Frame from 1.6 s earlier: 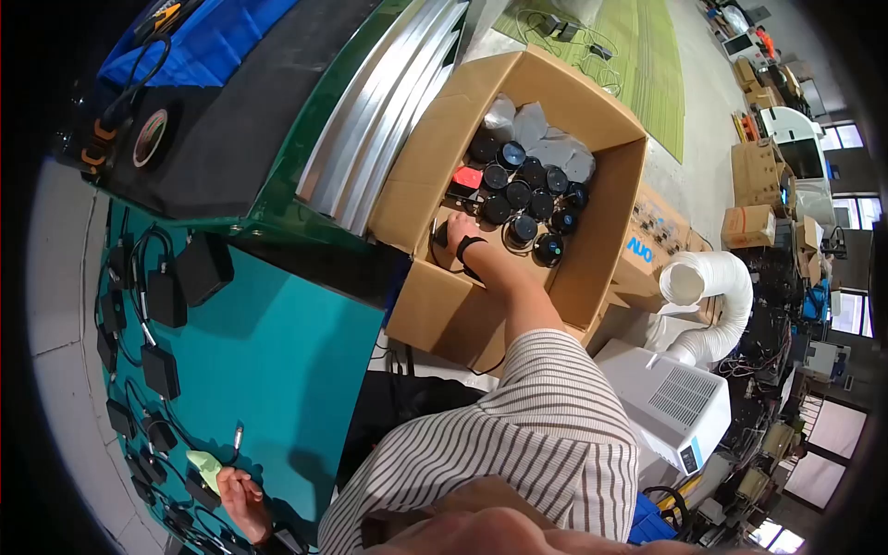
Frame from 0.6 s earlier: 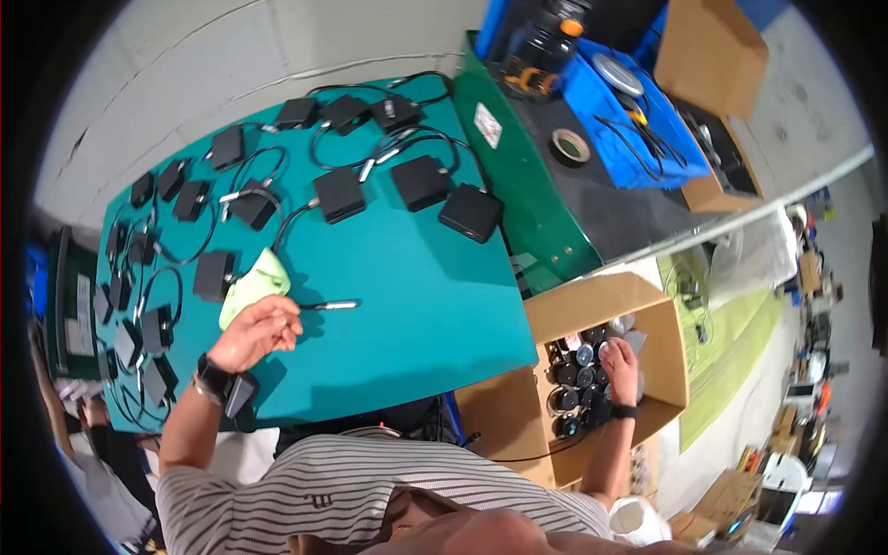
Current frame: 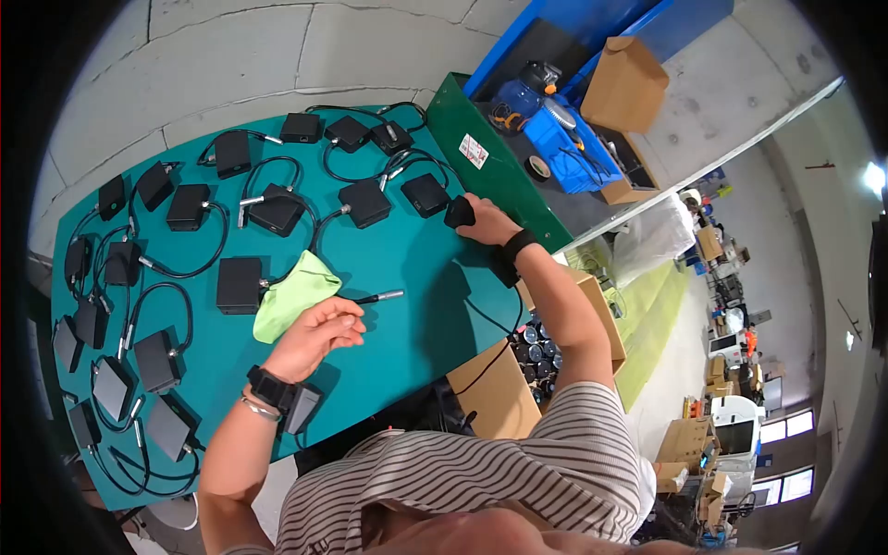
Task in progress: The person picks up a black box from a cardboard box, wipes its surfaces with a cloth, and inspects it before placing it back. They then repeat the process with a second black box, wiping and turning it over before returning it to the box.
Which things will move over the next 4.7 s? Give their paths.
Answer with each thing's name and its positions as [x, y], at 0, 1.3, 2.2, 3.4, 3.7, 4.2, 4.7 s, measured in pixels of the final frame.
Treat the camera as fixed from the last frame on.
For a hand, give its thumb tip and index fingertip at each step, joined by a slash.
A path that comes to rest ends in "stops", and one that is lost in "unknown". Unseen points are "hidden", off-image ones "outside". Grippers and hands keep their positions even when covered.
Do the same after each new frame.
black box with cable and green sticker: [461, 212] [361, 273] [341, 295] [418, 254] [399, 261] [388, 310] [399, 306]
light green cloth: [294, 294] [294, 294] [294, 294] [310, 286] [302, 297] [356, 263] [301, 269]
left hand: [349, 317]/[361, 313] [308, 301]/[341, 258] [308, 275]/[333, 263] [301, 315]/[295, 291] [298, 312]/[292, 305] [347, 291]/[353, 272] [293, 271]/[292, 258]
right hand: [459, 231]/[466, 193] [369, 304]/[351, 231] [356, 248]/[322, 263] [436, 213]/[380, 230] [440, 209]/[357, 239] [408, 247]/[339, 305] [426, 244]/[349, 313]

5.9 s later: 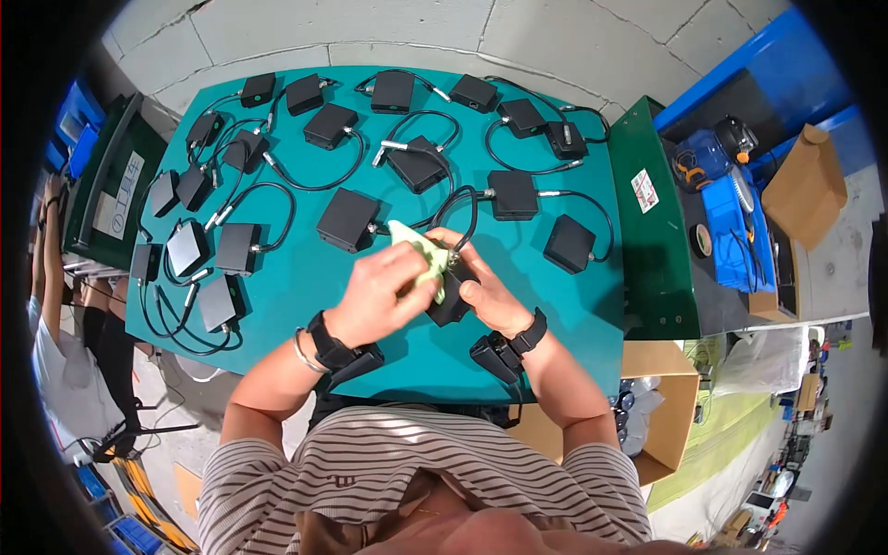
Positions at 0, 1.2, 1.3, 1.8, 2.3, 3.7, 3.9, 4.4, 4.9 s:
black box with cable and green sticker: [450, 293] [455, 278] [454, 276] [449, 271] [453, 265] [448, 271] [443, 276] [450, 282] [452, 288]
light green cloth: [422, 257] [418, 237] stops
left hand: [432, 283]/[421, 280] [448, 318]/[450, 230] [447, 314]/[445, 228] [446, 316]/[431, 221] [453, 305]/[433, 216] [447, 309]/[433, 213] [441, 311]/[436, 230] [439, 307]/[436, 258] [437, 300]/[437, 265]
right hand: [471, 286]/[431, 237] [510, 255]/[442, 234] [504, 250]/[440, 237] [489, 241]/[438, 256] [453, 278]/[442, 260] [474, 291]/[447, 260] [477, 302]/[451, 277] [508, 294]/[474, 280] [502, 306]/[467, 269]

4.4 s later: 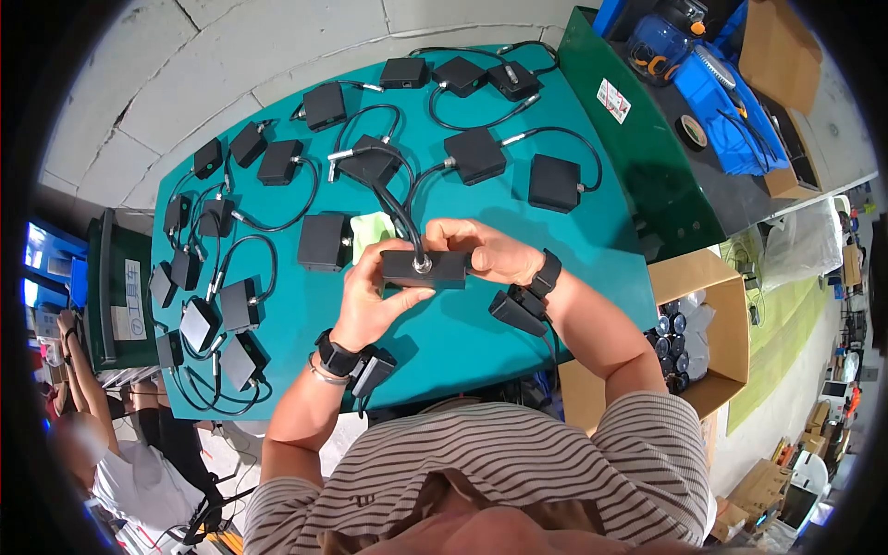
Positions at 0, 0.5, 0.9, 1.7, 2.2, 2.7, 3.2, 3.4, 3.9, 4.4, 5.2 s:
black box with cable and green sticker: [425, 268] [428, 274] [425, 265] [440, 250] [432, 263] [431, 259] [430, 257] [430, 256] [442, 257] stops
left hand: [428, 296]/[407, 248] [422, 290]/[407, 255] [414, 280]/[402, 252] [423, 289]/[406, 235] [431, 304]/[412, 242] [421, 281]/[424, 249] [424, 282]/[425, 248] [424, 281]/[425, 247] [432, 293]/[429, 246] stops
right hand: [479, 261]/[449, 258] [476, 276]/[437, 249] [469, 248]/[425, 240] [465, 197]/[424, 229] [449, 211]/[414, 233] [447, 210]/[415, 230] [446, 207]/[415, 232] [447, 206]/[416, 231] [459, 194]/[418, 241] [461, 189]/[419, 242] [469, 186]/[417, 244]

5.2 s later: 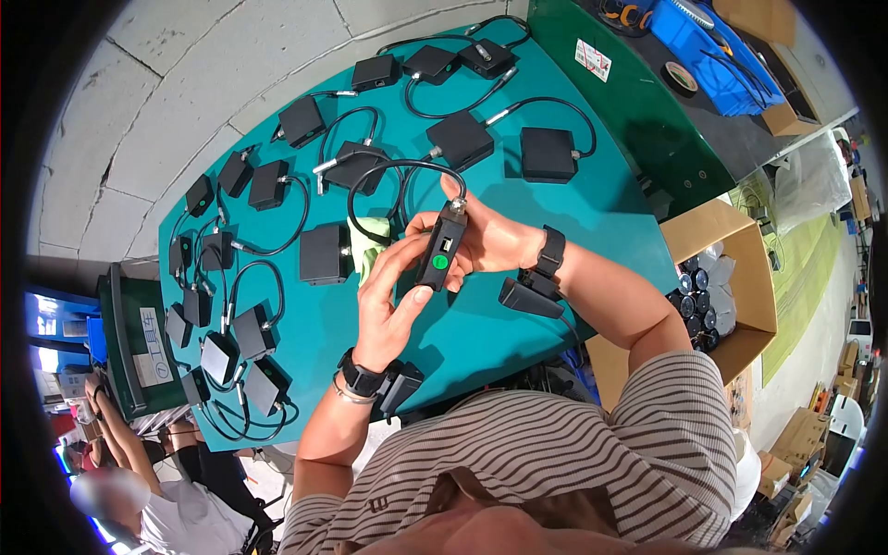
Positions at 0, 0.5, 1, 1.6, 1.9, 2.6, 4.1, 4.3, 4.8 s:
black box with cable and green sticker: [440, 250] [440, 247] [422, 252] [416, 263] [414, 257] [416, 256] [420, 246] [421, 245] [428, 242]
left hand: [435, 287]/[424, 240] [432, 284]/[423, 238] [431, 279]/[412, 238] [433, 282]/[414, 243] [425, 278]/[402, 242] [438, 284]/[411, 227] [402, 261]/[404, 224] [407, 263]/[405, 224] [412, 267]/[405, 225]
right hand: [455, 173]/[413, 242] [452, 172]/[415, 238] [441, 185]/[410, 231] [426, 240]/[400, 235] [427, 220]/[402, 231] [425, 229]/[405, 221] [432, 208]/[416, 207] [430, 207]/[414, 207] [434, 196]/[415, 206]

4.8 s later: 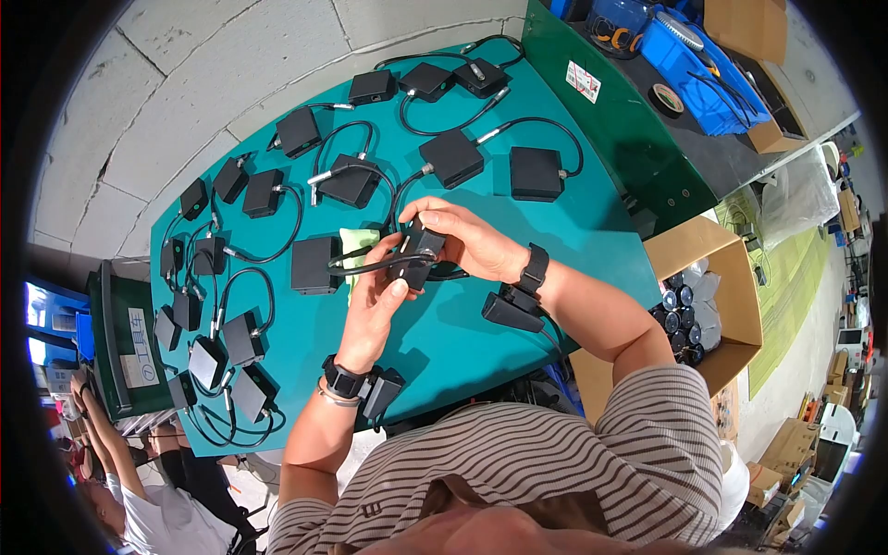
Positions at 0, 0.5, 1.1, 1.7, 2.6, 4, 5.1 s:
black box with cable and green sticker: [418, 255] [417, 258] [418, 261] [417, 260] [408, 263] [407, 249] [397, 243]
left hand: [402, 279]/[396, 238] [418, 288]/[398, 237] [430, 296]/[401, 234] [433, 299]/[400, 234] [390, 289]/[405, 245] [412, 288]/[390, 242] [388, 274]/[358, 223]
right hand: [425, 211]/[406, 220] [421, 219]/[401, 224] [421, 219]/[400, 225] [424, 223]/[399, 224] [424, 223]/[396, 234] [416, 227]/[397, 207] [409, 257]/[395, 214]

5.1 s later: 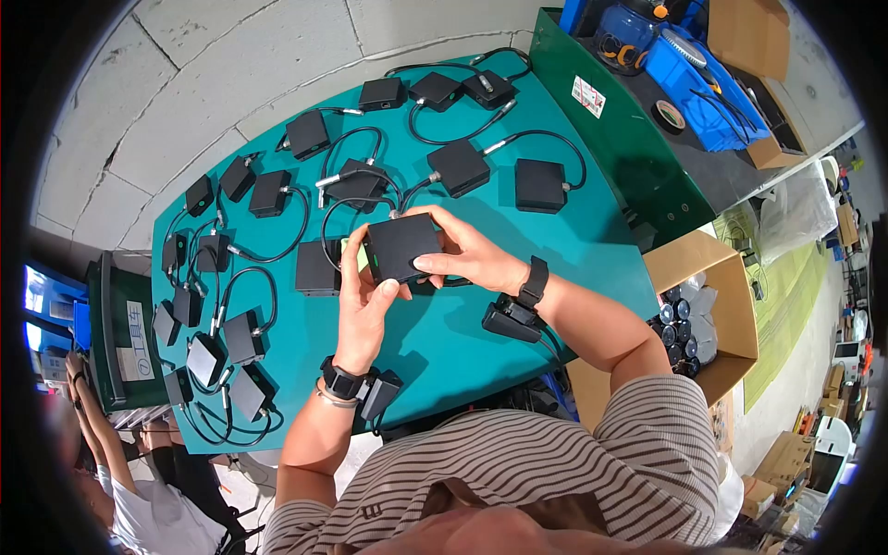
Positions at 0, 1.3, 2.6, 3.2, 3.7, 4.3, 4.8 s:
right hand: [417, 262]/[403, 220] [412, 281]/[402, 226] [414, 263]/[405, 228] stops

